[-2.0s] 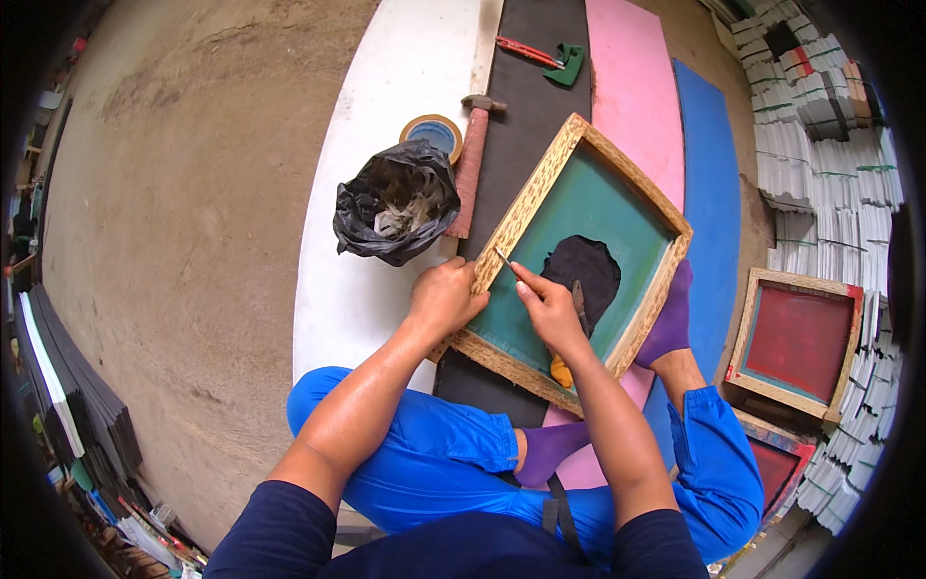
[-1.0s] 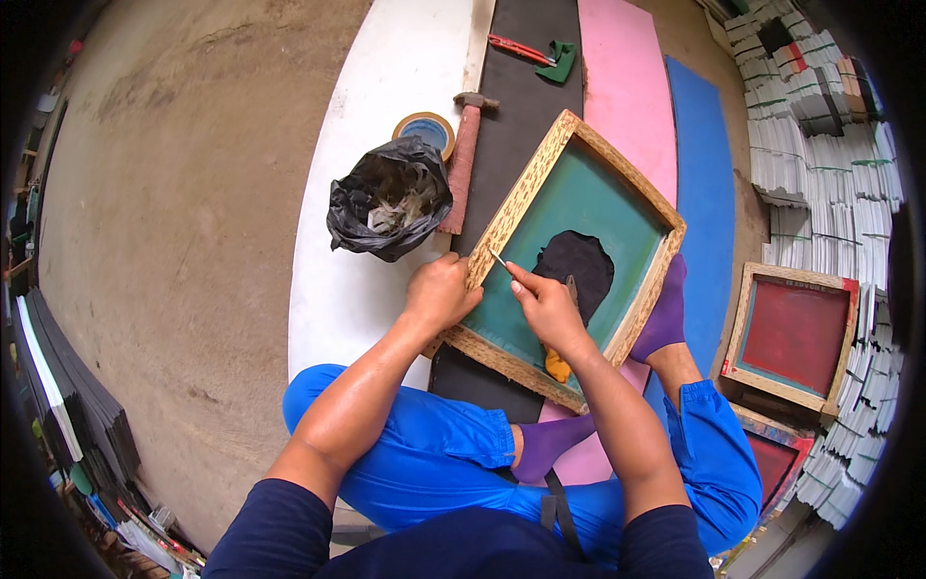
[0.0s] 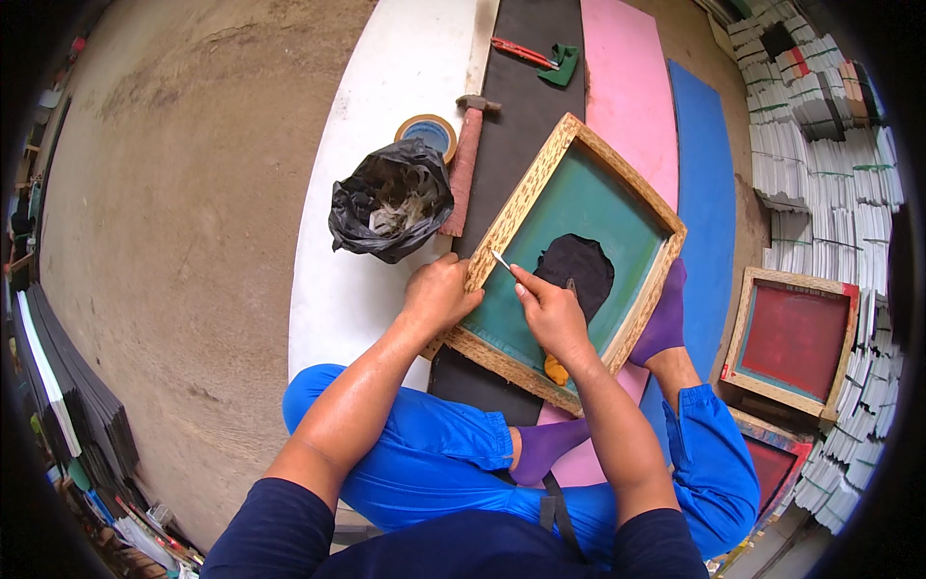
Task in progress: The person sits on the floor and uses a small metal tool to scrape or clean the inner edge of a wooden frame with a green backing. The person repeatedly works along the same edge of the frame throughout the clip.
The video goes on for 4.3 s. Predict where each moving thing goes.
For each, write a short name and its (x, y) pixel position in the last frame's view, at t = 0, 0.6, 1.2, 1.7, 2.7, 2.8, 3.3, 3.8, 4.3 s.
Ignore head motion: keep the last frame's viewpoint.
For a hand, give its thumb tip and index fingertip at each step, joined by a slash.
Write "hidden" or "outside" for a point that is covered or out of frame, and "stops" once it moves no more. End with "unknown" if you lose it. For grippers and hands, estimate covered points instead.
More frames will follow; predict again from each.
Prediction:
right hand: (520, 285)/(514, 268) (517, 289)/(516, 271) (518, 285)/(512, 271) (519, 287)/(516, 266) (517, 298)/(511, 275) (515, 306)/(513, 284) (515, 290)/(508, 271) stops

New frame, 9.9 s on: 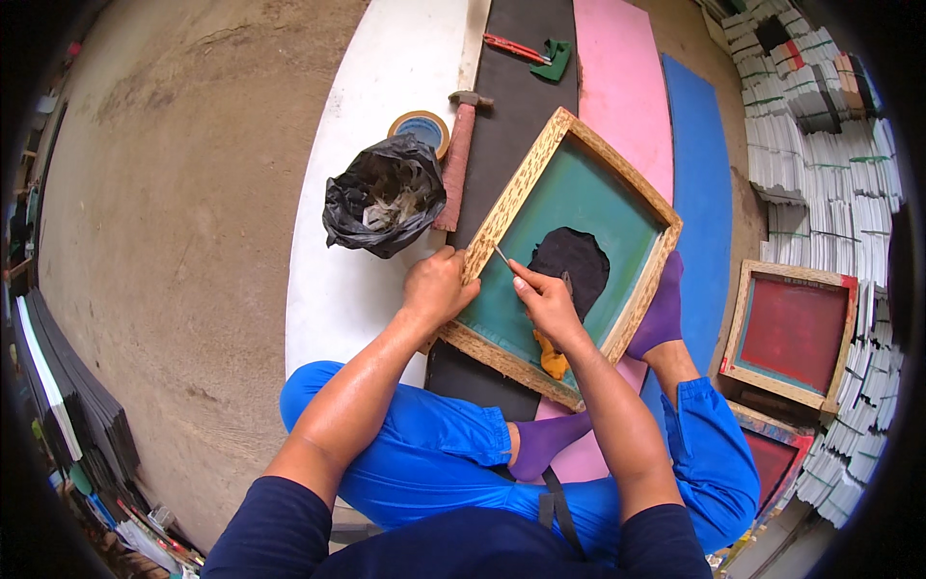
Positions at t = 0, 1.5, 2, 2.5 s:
small metal scraping tool: (502, 255) (506, 254) (523, 261) (496, 277)
left hand: (474, 281)/(460, 264) (475, 304)/(462, 290) (479, 314)/(462, 295) (470, 319)/(453, 296)
right hand: (513, 281)/(513, 257) (503, 268)/(509, 246) (538, 291)/(536, 260) (510, 302)/(500, 277)

